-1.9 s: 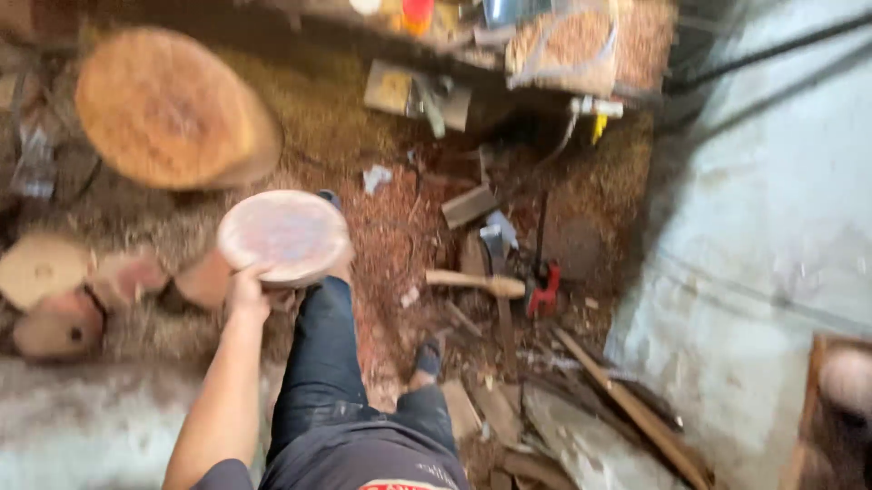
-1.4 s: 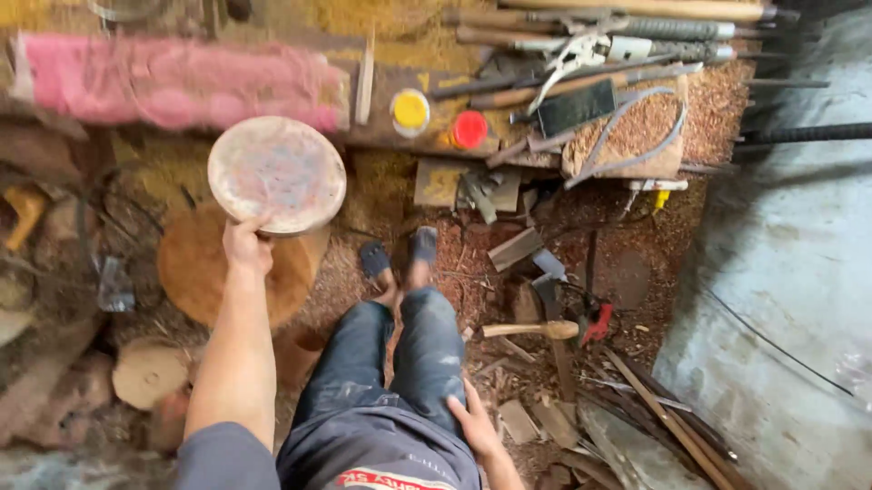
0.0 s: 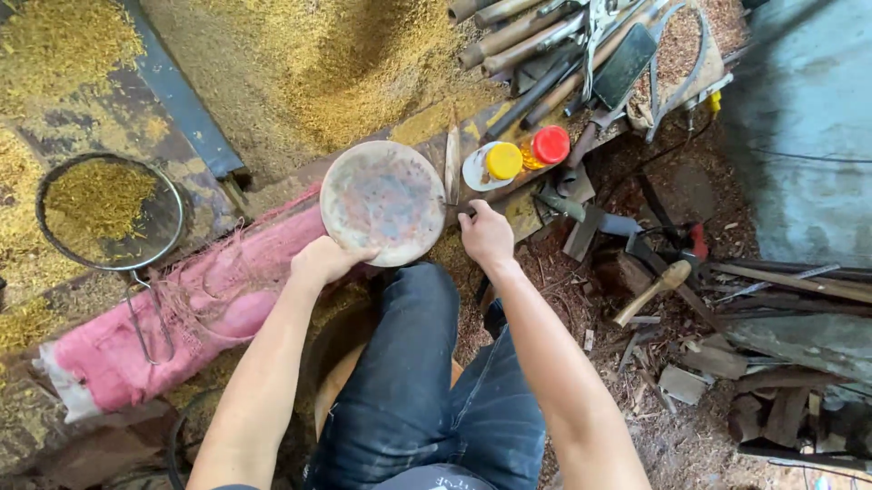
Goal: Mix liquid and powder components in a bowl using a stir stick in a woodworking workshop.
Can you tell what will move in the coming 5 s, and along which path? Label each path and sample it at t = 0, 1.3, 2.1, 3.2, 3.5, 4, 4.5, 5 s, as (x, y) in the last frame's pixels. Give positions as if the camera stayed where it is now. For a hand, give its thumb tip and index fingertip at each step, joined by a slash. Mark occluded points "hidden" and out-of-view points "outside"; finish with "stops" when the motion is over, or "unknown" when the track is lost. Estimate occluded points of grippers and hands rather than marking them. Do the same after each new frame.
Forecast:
round shallow bowl: (383, 203) (418, 189) (484, 189) (472, 179) stops
white plastic bottle: (486, 169) (591, 235) (508, 261) (495, 260) (483, 274) (483, 277) (481, 271) (514, 243)
yellow bottle cap: (504, 161) (632, 236) (525, 258) (514, 259) (496, 260) (494, 255) (489, 246) (546, 236)
flat wooden stir stick: (452, 161) (452, 161) (452, 161) (430, 149) (364, 167) (449, 164) (439, 107) (354, 112)
left hand: (375, 255)/(344, 254) (378, 220)/(371, 210) (424, 193)/(443, 202) (432, 193)/(420, 195) (378, 211)/(370, 219) (450, 209)/(449, 211) (441, 164)/(441, 159) (367, 183)/(352, 165)
right hand: (460, 215)/(468, 208) (610, 234)/(649, 224) (511, 259)/(536, 247) (498, 261)/(520, 228) (482, 265)/(496, 234) (484, 260)/(501, 235) (477, 252)/(496, 218) (529, 238)/(563, 211)

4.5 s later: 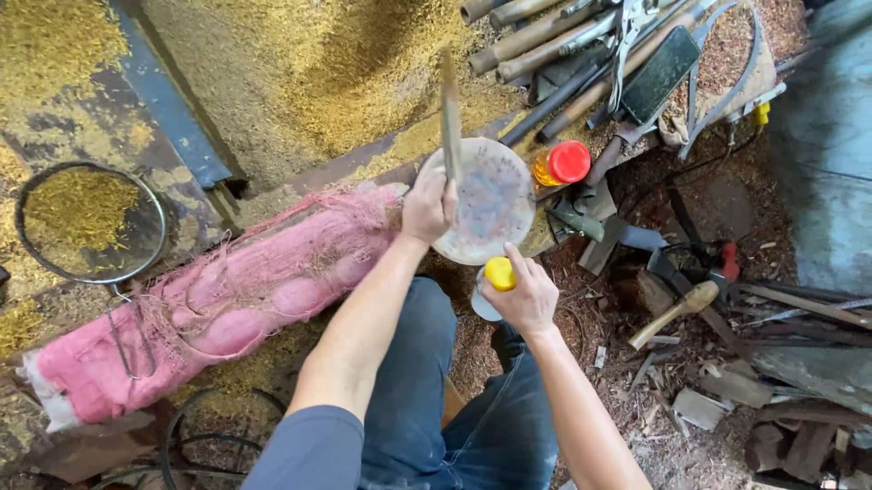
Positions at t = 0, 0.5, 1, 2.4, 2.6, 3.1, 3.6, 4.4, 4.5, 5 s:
white plastic bottle: (490, 297) (525, 274) (462, 264) (500, 324) (485, 287) (480, 287) (472, 280) (447, 181) (442, 177) (443, 172)
yellow bottle cap: (500, 274) (548, 282) (452, 300) outside (582, 357) (595, 315) (752, 304) (568, 258) (554, 253) (575, 250)
flat wooden stir stick: (451, 122) (357, 125) (158, 264) (140, 247) stops
left hand: (452, 181)/(452, 176) (369, 200)/(355, 180) (197, 297)/(203, 301) (477, 347)/(506, 267) (468, 327)/(496, 254) (461, 310)/(491, 254) (448, 325)/(480, 263) (437, 201)/(438, 151) (428, 198)/(430, 146) (423, 186)/(431, 139)
right hand: (487, 278)/(509, 243) (545, 271)/(585, 245) (480, 259)/(527, 219) (571, 391)/(565, 337) (543, 353)/(571, 284) (530, 324)/(533, 302) (642, 282)/(687, 288) (526, 262)/(537, 243) (512, 257)/(526, 240) (536, 257)/(545, 235)

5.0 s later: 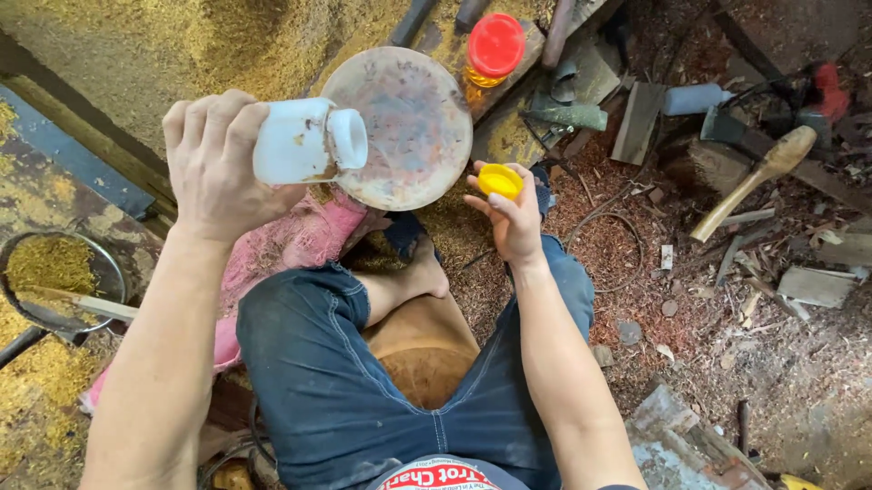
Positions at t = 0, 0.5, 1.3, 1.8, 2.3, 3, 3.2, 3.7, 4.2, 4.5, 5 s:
white plastic bottle: (307, 140) (306, 135) (302, 121) (304, 117) (307, 118) (328, 125) (333, 125) (325, 129) (324, 131) (344, 125) (318, 159)
yellow bottle cap: (500, 182) (511, 182) (548, 145) (548, 33) (522, 33) stops
left hand: (298, 164)/(258, 110) (300, 155)/(261, 107) (283, 146)/(251, 100) (279, 138)/(255, 89) (276, 136)/(260, 96) (297, 136)/(286, 97) (301, 139)/(292, 100) (294, 145)/(283, 104) (299, 150)/(289, 105) (357, 176)/(304, 97) (291, 166)/(291, 127)
right hand: (493, 193)/(505, 160) (499, 191)/(517, 165) (524, 162)/(563, 129) (532, 52)/(570, 4) (552, 98)/(610, 40) (522, 241)/(540, 219) (526, 239)/(543, 220) (527, 238)/(542, 220) (526, 239)/(534, 236) (305, 331)/(298, 310) (126, 341)/(106, 321)

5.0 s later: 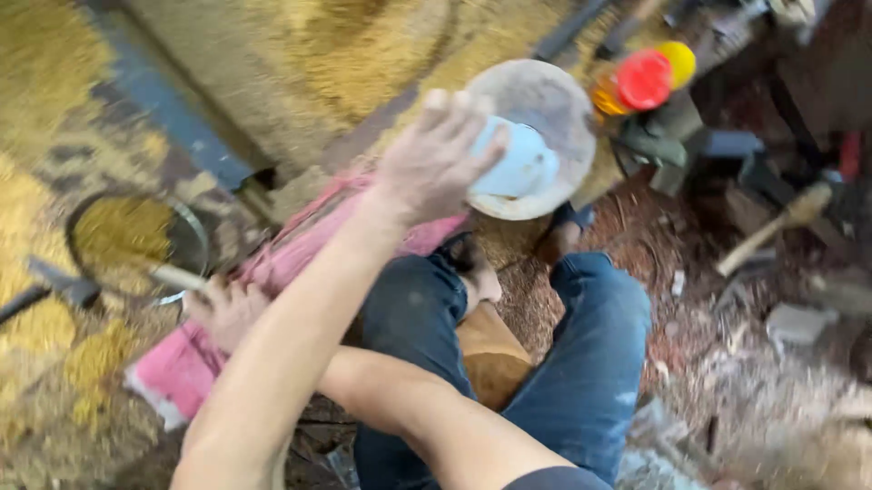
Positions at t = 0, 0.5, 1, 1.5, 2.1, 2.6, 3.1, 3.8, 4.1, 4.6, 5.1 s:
white plastic bottle: (512, 159) (514, 137) (524, 130) (507, 127) (515, 136) (518, 126) (527, 124) (530, 125) (537, 123) stops
flat wooden stir stick: (172, 275) (148, 282) (445, 353) (740, 259) (728, 173) (688, 148) (681, 145) (688, 147) (688, 148) (687, 144) (694, 152)
left hand: (475, 161)/(497, 125) (462, 159)/(513, 95) (478, 149)/(526, 89) (470, 135)/(496, 100) (486, 145)/(507, 110) (478, 138)/(513, 101) (482, 135)/(525, 98) (488, 139)/(528, 100) (497, 140)/(534, 98) (508, 143)/(534, 97) (502, 139)/(537, 95)
right hand: (217, 311)/(200, 288) (215, 315)/(206, 290) (486, 394)/(448, 349) (721, 286)/(719, 267) (724, 193)/(719, 165) (697, 159)/(701, 155) (690, 152)/(699, 152) (697, 155)/(705, 156) (700, 156)/(707, 156) (700, 154)/(710, 147) (707, 158)/(711, 149)

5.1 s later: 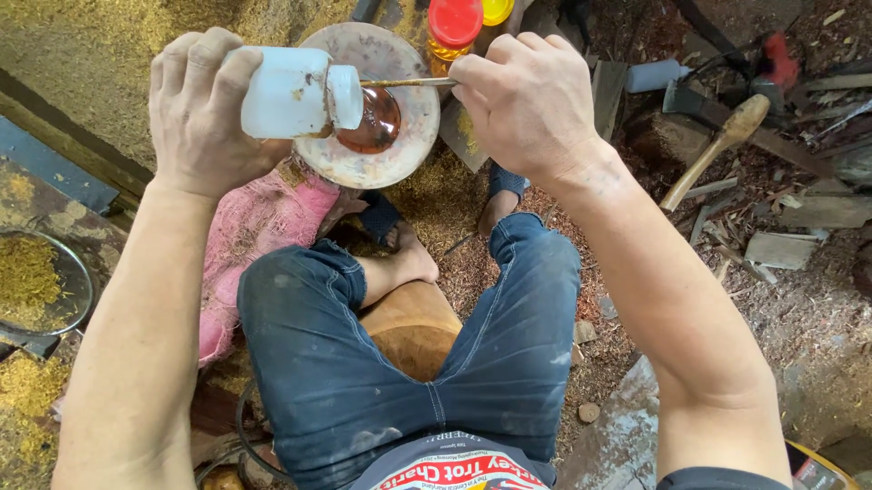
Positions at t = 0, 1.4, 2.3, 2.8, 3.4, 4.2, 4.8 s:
white plastic bottle: (297, 94) (281, 183) (312, 186) (302, 148) (266, 141) (251, 171) (278, 185)
flat wooden stir stick: (410, 83) (424, 134) (366, 172) (404, 160) (424, 157) (418, 148) (417, 169)
left hand: (282, 117)/(250, 61) (323, 229)/(255, 163) (319, 246)/(299, 163) (331, 185)/(256, 129) (301, 158)/(212, 128) (294, 189)/(204, 167) (279, 239)/(272, 157)
right hand: (464, 90)/(464, 79) (461, 165)/(463, 149) (482, 183)/(464, 160) (490, 189)/(479, 162) (495, 190)/(487, 163) (464, 196)/(453, 168) (489, 224)/(478, 186)

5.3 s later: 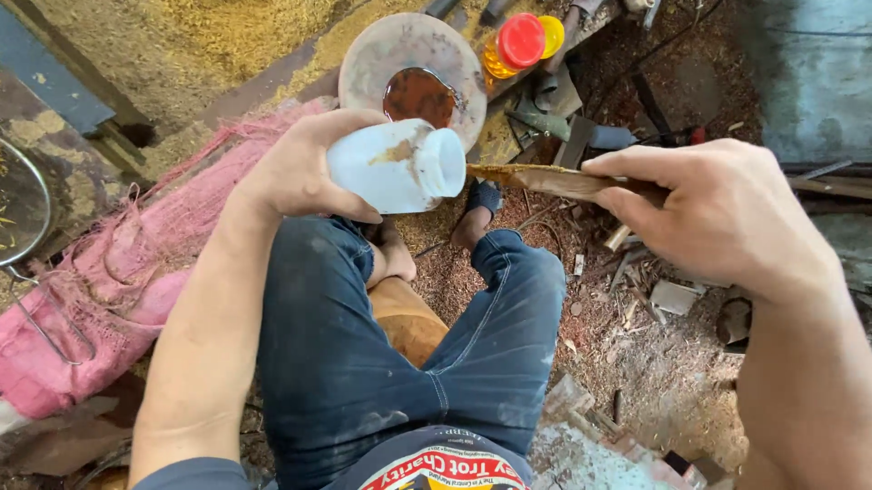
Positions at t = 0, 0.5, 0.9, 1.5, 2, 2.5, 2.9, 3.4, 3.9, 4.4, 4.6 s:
white plastic bottle: (394, 167) (412, 170) (261, 135) (220, 151) (199, 163) (244, 176) (295, 158) (290, 283) (212, 332) (161, 338) (175, 355)
yellow bottle cap: (550, 35) (550, 35) (550, 35) (550, 35) (550, 35) (549, 51) (574, 38) (293, 487) outside (32, 448) outside
flat wooden stir stick: (545, 178) (550, 184) (494, 152) (371, 145) (363, 143) stops
left hand: (372, 217)/(392, 131) (385, 212)/(403, 128) (299, 188)/(242, 113) (263, 199)/(201, 132) (242, 206)/(179, 139) (243, 242)/(251, 144) (289, 235)/(283, 118) (309, 302)/(220, 241) (237, 360)/(144, 287) (180, 363)/(104, 291) (153, 405)/(183, 299)
right hand: (604, 194)/(600, 159) (628, 201)/(608, 165) (511, 182)/(507, 160) (333, 155)/(336, 163) (332, 185)/(335, 177) (543, 78)/(572, 25) (556, 62)/(590, 10) (426, 354)/(330, 288) (304, 384)/(186, 353) (235, 381)/(154, 297) (232, 379)/(126, 380)

